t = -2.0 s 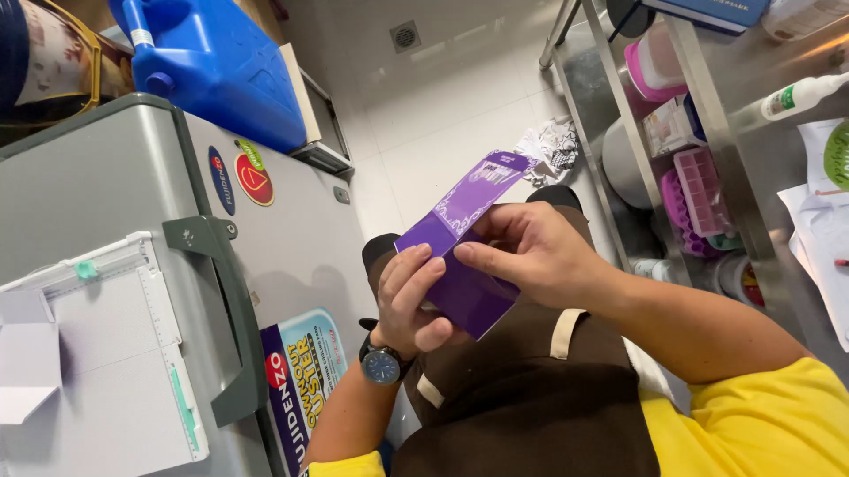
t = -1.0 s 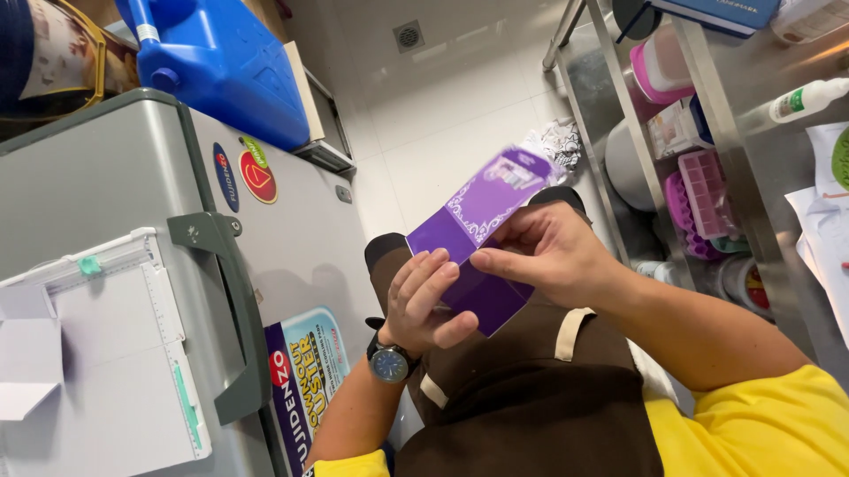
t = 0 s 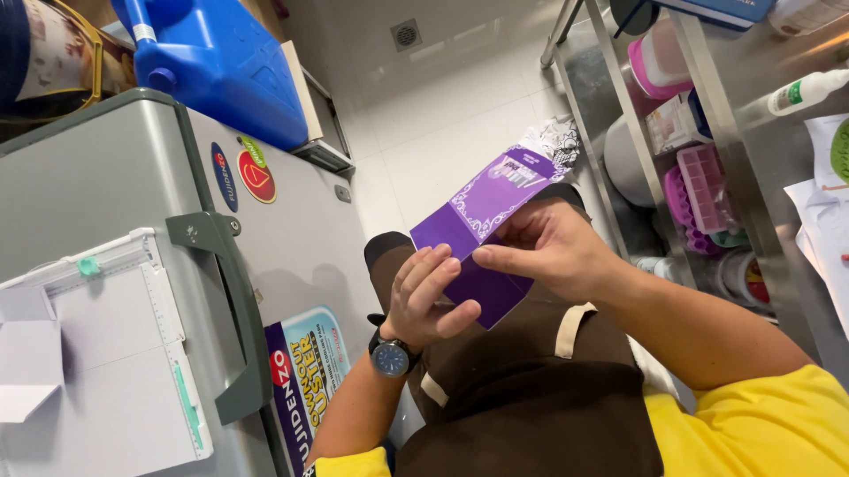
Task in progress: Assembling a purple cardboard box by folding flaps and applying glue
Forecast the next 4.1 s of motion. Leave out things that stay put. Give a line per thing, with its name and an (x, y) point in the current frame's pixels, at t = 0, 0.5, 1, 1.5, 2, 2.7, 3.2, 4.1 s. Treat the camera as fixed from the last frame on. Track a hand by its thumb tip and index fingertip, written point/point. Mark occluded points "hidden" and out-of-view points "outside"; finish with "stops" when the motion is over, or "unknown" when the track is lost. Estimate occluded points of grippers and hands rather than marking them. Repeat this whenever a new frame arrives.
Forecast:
purple cardboard box: (475, 245) (473, 243) (471, 243) (476, 236) (481, 233) (463, 252) (465, 258) (589, 189)
left hand: (479, 310)/(485, 309) (478, 310)/(491, 311) (479, 310)/(483, 306) (488, 289)/(505, 313) (489, 288)/(517, 313) (498, 306)/(402, 235) (456, 335)/(376, 217) (549, 223)/(507, 152)
right hand: (466, 258)/(475, 259) (468, 255)/(473, 256) (465, 265)/(470, 259) (469, 268)/(461, 257) (473, 288)/(465, 277) (561, 198)/(548, 226) (539, 258)/(531, 259) (605, 300)/(715, 173)

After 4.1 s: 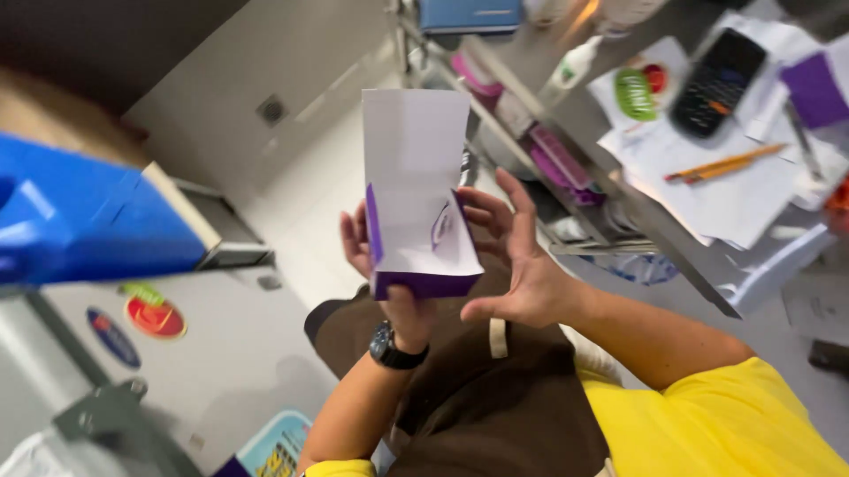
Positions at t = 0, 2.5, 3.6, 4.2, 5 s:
purple cardboard box: (418, 225) outside (201, 426) (191, 438) (204, 444)
left hand: (389, 273)/(342, 219) outside outside outside outside

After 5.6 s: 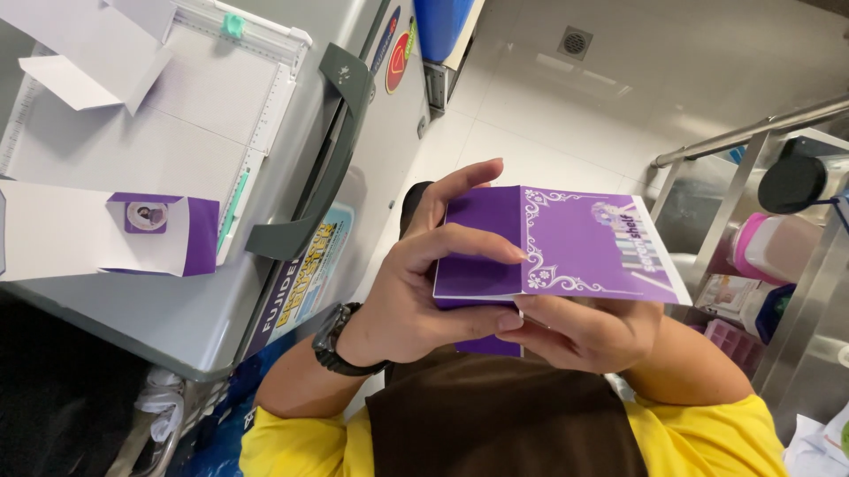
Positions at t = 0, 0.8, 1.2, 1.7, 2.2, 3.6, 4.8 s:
purple cardboard box: (520, 258) (540, 256) (566, 255) (703, 320) (690, 447) (670, 405) (657, 390)
white glue bottle: hidden hidden outside outside outside (733, 404) (713, 398)
left hand: (514, 319)/(511, 260) (529, 301)/(540, 238) (551, 289)/(580, 230) (664, 327)/(696, 272) (678, 452)/(769, 400) (647, 413)/(695, 318) (616, 378)/(665, 299)
right hand: (507, 326)/(526, 296) (508, 308)/(533, 263) (528, 311)/(562, 266) (676, 359)/(717, 320) (726, 421)/(729, 410) (758, 428)/(757, 386) (743, 415)/(726, 377)

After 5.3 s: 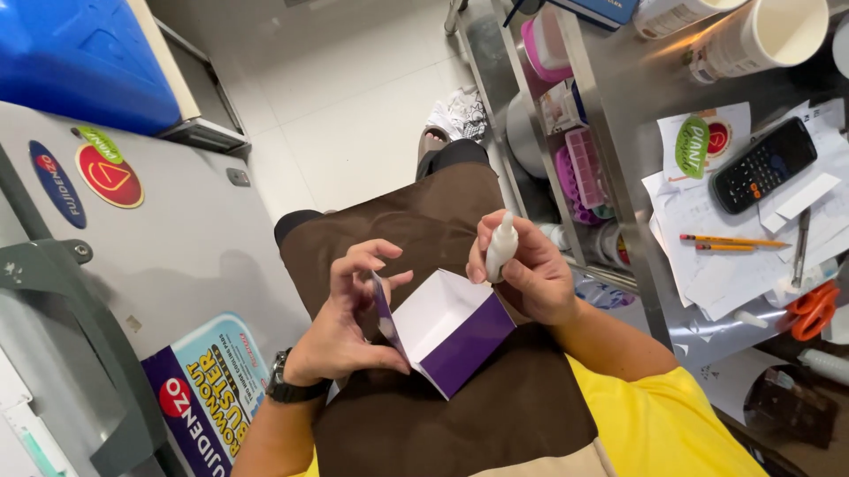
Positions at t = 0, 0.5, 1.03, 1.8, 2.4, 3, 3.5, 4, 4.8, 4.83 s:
purple cardboard box: (442, 331) (372, 339) (361, 346) (383, 344) stops
white glue bottle: (501, 248) (472, 298) (429, 342) (454, 351) (472, 398) (477, 404) (469, 378) (476, 376) (478, 386) (478, 386)
left hand: (409, 376)/(384, 264) (365, 382)/(326, 296) (335, 366)/(309, 327) (346, 362)/(315, 331) stops
right hand: (507, 267)/(488, 218) (473, 323)/(472, 279) (437, 362)/(418, 336) (455, 372)/(440, 348) (491, 395)/(455, 392) (490, 393)/(466, 391) (460, 394)/(451, 364) (469, 395)/(459, 365) (465, 398)/(460, 371) (467, 399)/(461, 372)

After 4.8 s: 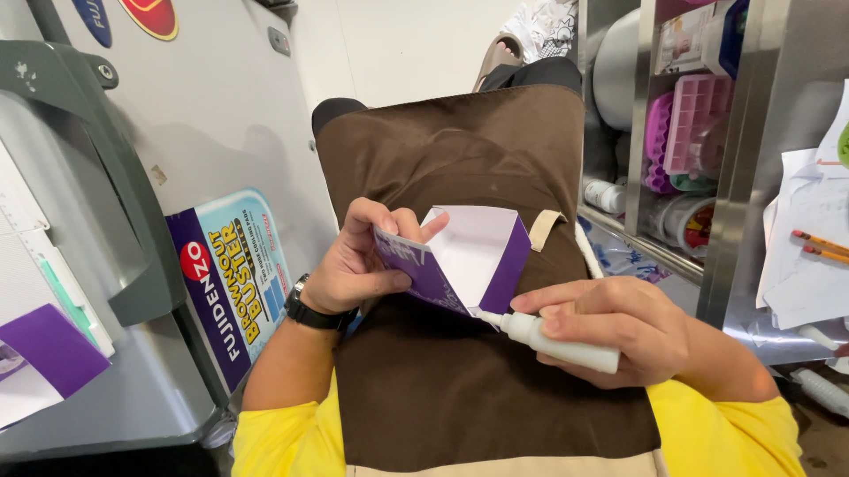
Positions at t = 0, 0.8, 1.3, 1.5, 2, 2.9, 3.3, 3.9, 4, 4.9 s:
purple cardboard box: (459, 264) (458, 263) (458, 266) (459, 269) (460, 275) (487, 260) (479, 210) (503, 181) (494, 177) (495, 187)
white glue bottle: (557, 341) (557, 332) (560, 326) (562, 326) (576, 309) outside outside stops
left hand: (408, 278)/(390, 236) (408, 295)/(395, 229) (402, 302)/(398, 225) (403, 300)/(399, 225) (404, 301)/(399, 234) (453, 298)/(459, 252) (449, 234)/(445, 205) (477, 200)/(489, 165) (472, 198)/(481, 162) (474, 200)/(479, 163)
right hand: (541, 350)/(550, 322) (541, 349)/(549, 315) (547, 346)/(554, 312) (553, 344)/(557, 308) (575, 335)/(571, 291) outside outside (828, 181)/(824, 187) (839, 178)/(842, 183) outside

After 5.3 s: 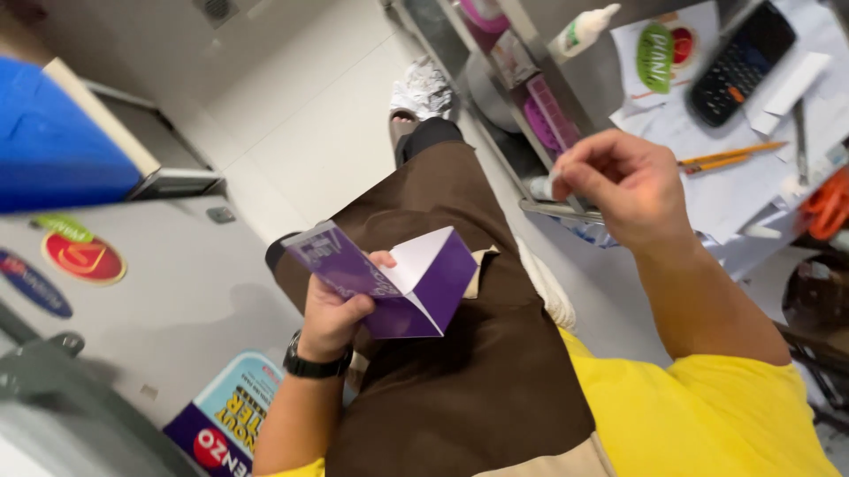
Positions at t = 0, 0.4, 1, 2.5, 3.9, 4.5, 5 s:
purple cardboard box: (402, 285) (395, 302) (384, 307) (379, 315) (381, 326) (388, 300) (392, 294)
small white paper scrap: (553, 183) (420, 323) (400, 333) (400, 364) (392, 359) (578, 190) (659, 116)
left hand: (374, 306)/(367, 273) (366, 321)/(366, 296) (365, 329)/(367, 284) (350, 343)/(346, 333) (357, 356)/(349, 342) (352, 320)/(340, 309) (357, 316)/(347, 303)
right hand: (563, 168)/(567, 165) (441, 317)/(442, 297) (418, 333)/(429, 320) (408, 359)/(433, 365) (403, 360)/(428, 361) (695, 133)/(700, 125) (663, 120)/(666, 116)

